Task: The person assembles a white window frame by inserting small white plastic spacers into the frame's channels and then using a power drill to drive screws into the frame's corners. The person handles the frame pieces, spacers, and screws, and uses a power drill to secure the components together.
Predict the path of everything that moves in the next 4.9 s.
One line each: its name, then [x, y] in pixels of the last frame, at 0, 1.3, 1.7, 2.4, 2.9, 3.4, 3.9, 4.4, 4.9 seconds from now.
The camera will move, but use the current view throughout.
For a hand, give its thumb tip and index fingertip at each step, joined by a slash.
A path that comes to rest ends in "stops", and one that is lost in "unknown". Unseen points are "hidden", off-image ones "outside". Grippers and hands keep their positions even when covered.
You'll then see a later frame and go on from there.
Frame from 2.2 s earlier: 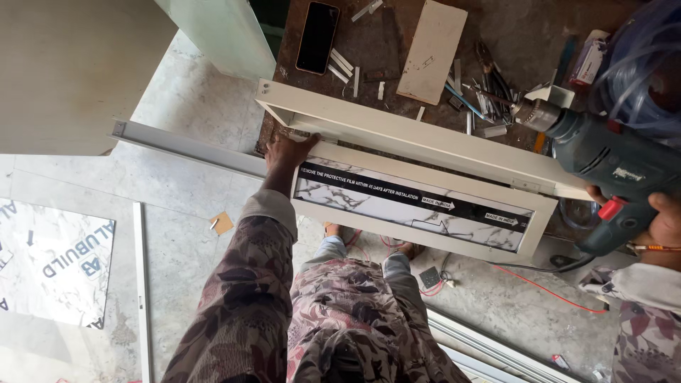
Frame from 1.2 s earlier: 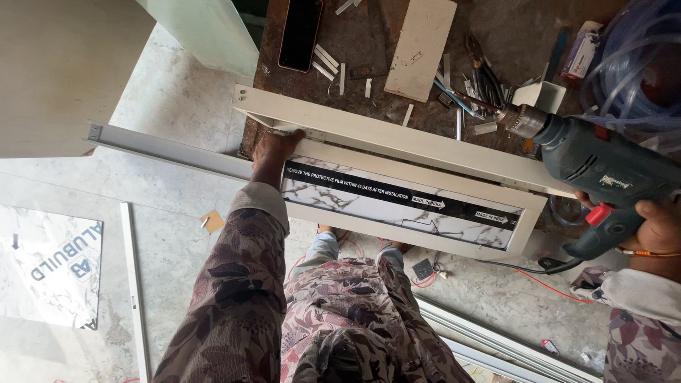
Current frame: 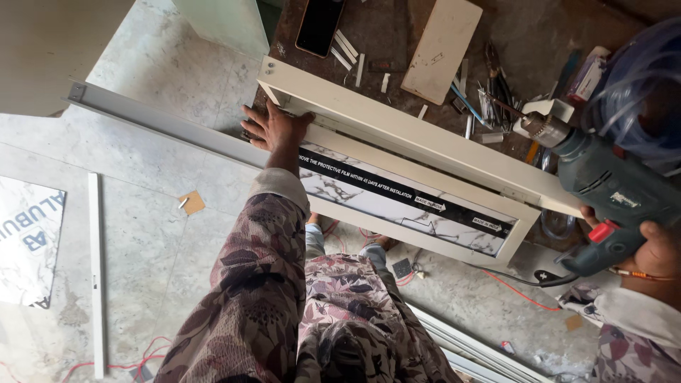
dark green power drill: [606, 189] [390, 164] [392, 154] [392, 145] [382, 138] [380, 138] [365, 137] [499, 272] [545, 369]
white window frame with hinged marble-pattern panel: [410, 174] [437, 175] [437, 176] [439, 176] [436, 171] [436, 171] [425, 174] [432, 169] [393, 164]
left hand: [314, 115]/[268, 96] [354, 120]/[312, 101] [357, 122]/[320, 105] [359, 121]/[323, 106] [358, 124]/[325, 108] [358, 124]/[325, 109] [355, 123]/[316, 107] [331, 103]/[282, 74] [355, 131]/[359, 65]
right hand: [650, 220]/[610, 196] [415, 204]/[433, 148] [413, 190]/[438, 140] [415, 179]/[436, 127] [412, 173]/[431, 109] [410, 172]/[429, 109] [402, 173]/[409, 112] [497, 308]/[516, 281] outside/[538, 372]

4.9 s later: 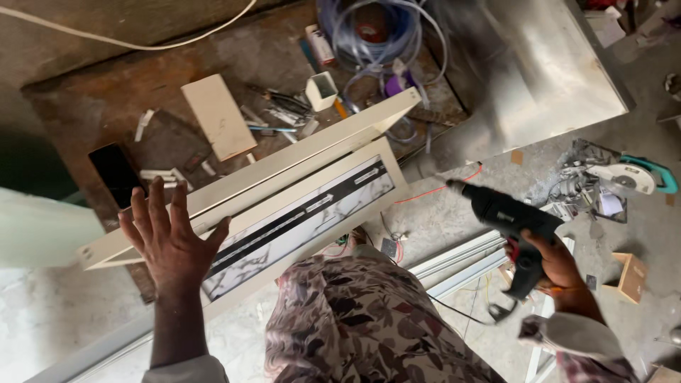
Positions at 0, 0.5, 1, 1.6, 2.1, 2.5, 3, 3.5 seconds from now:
dark green power drill: [513, 220] [461, 131] [439, 117] [460, 104] [460, 104] [460, 104] [460, 104] hidden
white window frame with hinged marble-pattern panel: [271, 207] [271, 207] [271, 207] [274, 210] [287, 205] [267, 174] [259, 171] [218, 192]
left hand: [227, 222]/[178, 185] [275, 292]/[269, 298] [289, 310]/[287, 311] [251, 275]/[260, 266] [254, 245]/[257, 239] [234, 192]/[233, 187] [276, 208]/[278, 198] [172, 255]/[155, 233]
right hand: [526, 232]/[516, 226] [478, 135]/[452, 136] [440, 124]/[445, 134] [343, 133]/[339, 103] [343, 159]/[338, 131] [342, 150]/[324, 116] [309, 158]/[298, 129] [349, 151]/[311, 121]

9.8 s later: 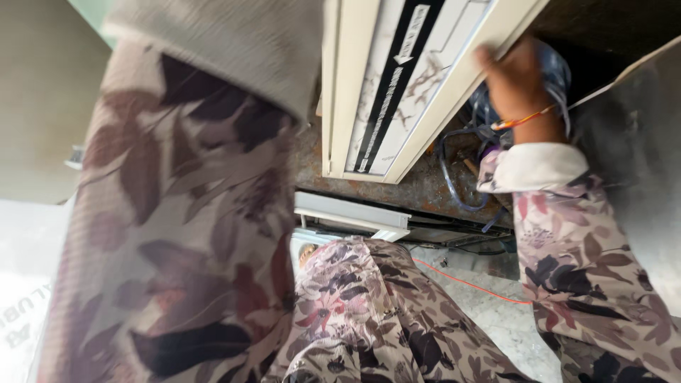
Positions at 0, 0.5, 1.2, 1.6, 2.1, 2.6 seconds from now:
white window frame with hinged marble-pattern panel: [404, 69] [315, 62] [434, 98] [318, 84] [361, 76] [381, 79]
right hand: [480, 65]/[477, 44] [411, 123]/[413, 87] [307, 131]/[319, 108] [468, 148]/[507, 73] [421, 139]/[434, 98] [422, 134]/[437, 101]

